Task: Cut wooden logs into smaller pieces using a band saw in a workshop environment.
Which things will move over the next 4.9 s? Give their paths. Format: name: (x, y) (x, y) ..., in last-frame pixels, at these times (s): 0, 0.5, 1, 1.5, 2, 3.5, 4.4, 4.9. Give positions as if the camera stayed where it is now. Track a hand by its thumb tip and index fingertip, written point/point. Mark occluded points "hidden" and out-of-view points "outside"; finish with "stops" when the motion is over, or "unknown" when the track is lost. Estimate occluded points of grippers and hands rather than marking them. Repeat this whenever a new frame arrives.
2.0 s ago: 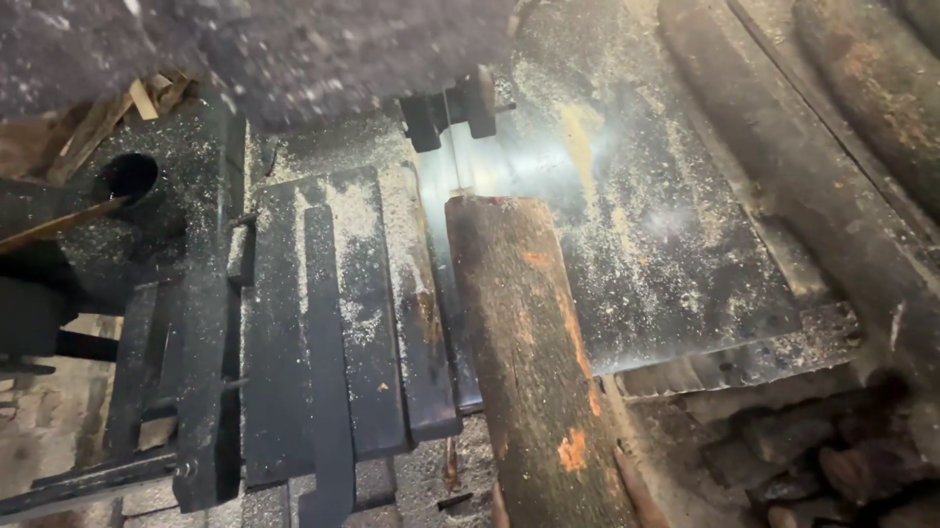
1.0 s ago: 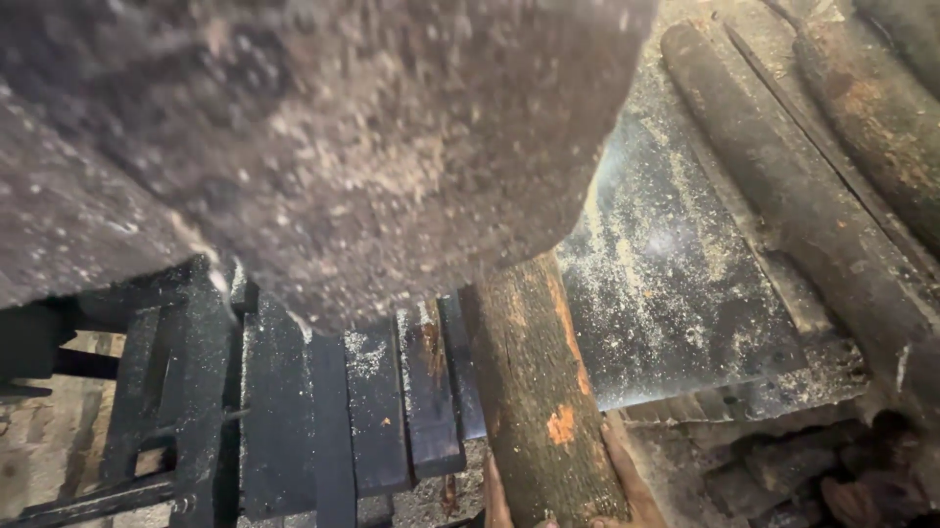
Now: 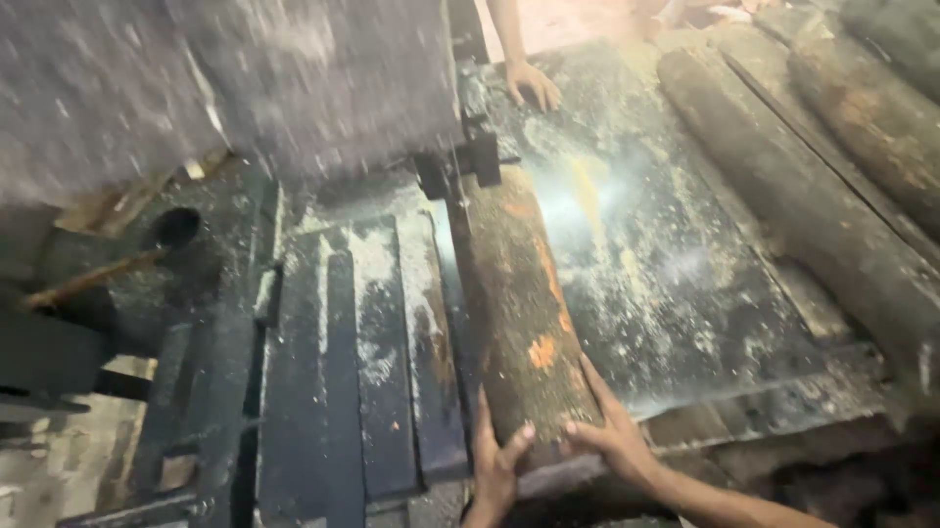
thick log with orange bark patches: (517, 311) (517, 312) (517, 294) (515, 282) (508, 261) (488, 163) (583, 151) (703, 300)
left hand: (530, 432)/(485, 384) (522, 459)/(482, 416) (520, 424)/(481, 388) (513, 394)/(476, 363) (503, 352)/(470, 328) (473, 399)/(448, 385) (593, 432)/(581, 422) (710, 439)/(696, 425)
right hand: (570, 428)/(584, 358) (576, 453)/(594, 381) (567, 416)/(591, 355) (557, 386)/(580, 332) (546, 344)/(566, 296) (511, 168)/(537, 150) (580, 213)/(596, 151) (722, 404)/(761, 338)

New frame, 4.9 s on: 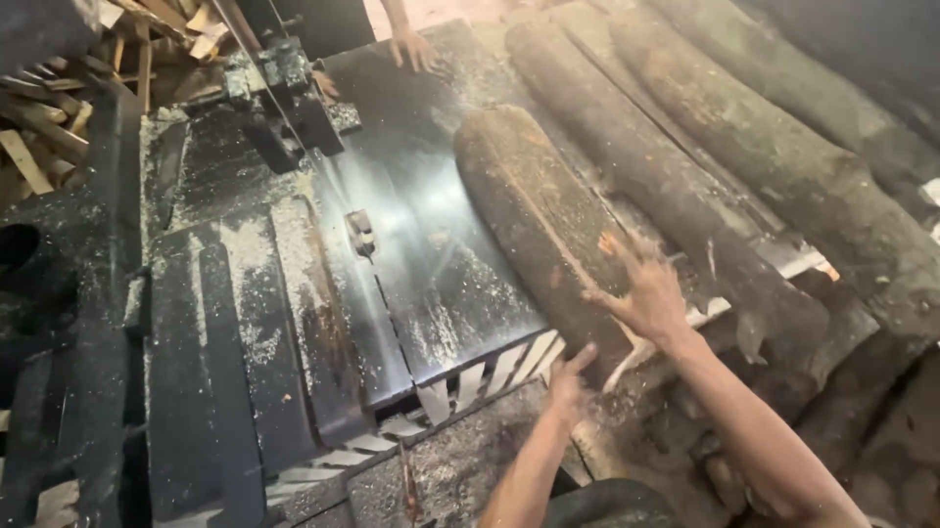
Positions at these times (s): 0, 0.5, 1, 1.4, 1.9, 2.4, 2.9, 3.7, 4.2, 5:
thick log with orange bark patches: (570, 227) (596, 214) stops
thin bark-covered wood slab: (521, 246) (477, 377) (453, 371) (430, 317) (401, 245) (391, 207) (366, 143) (480, 306) (413, 394) (371, 287)
left hand: (588, 346)/(583, 340) (529, 514)/(513, 493) (492, 496)/(482, 478) (462, 434)/(432, 416) (420, 341)/(400, 326) (404, 298)/(381, 291) (447, 373)/(406, 362) (536, 482)/(472, 437) unknown
right hand: (584, 309)/(605, 244) outside/(546, 464) (509, 505)/(517, 447) (480, 433)/(485, 384) (442, 338)/(447, 301) (418, 266)/(423, 235) (440, 216)/(442, 197) (467, 371)/(488, 297) (419, 458)/(421, 398) (441, 410)/(439, 366)

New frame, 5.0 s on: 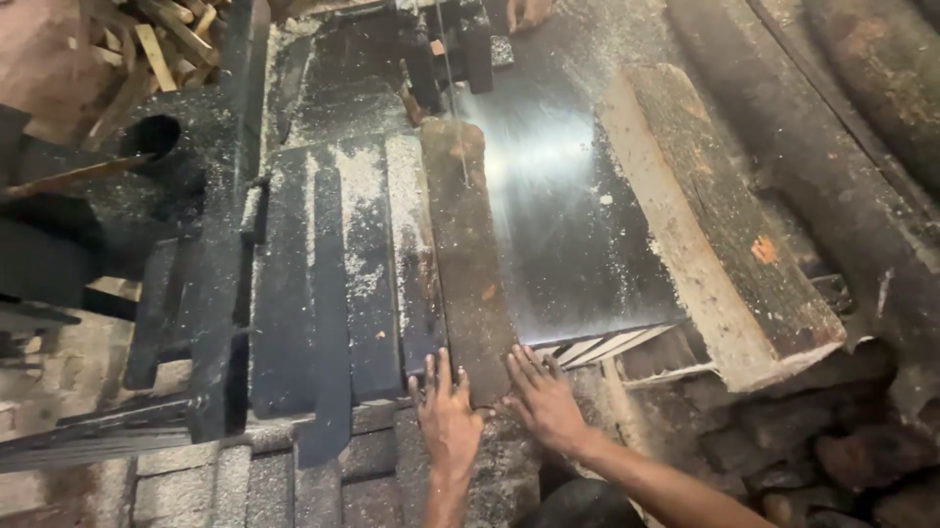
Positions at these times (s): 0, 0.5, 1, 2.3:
thick log with orange bark patches: (717, 223) (717, 223) (717, 223) (714, 242)
thin bark-covered wood slab: (467, 261) (460, 191) (456, 123) hidden
flat metal fence plate: (416, 252) (416, 252) (423, 278) (407, 287)
left hand: (483, 411)/(466, 370) (474, 304)/(446, 265) (428, 374)/(420, 373) (516, 276)/(473, 261)
right hand: (506, 397)/(512, 352) (487, 304)/(501, 264) (489, 384)/(506, 338) (722, 230)/(746, 176)

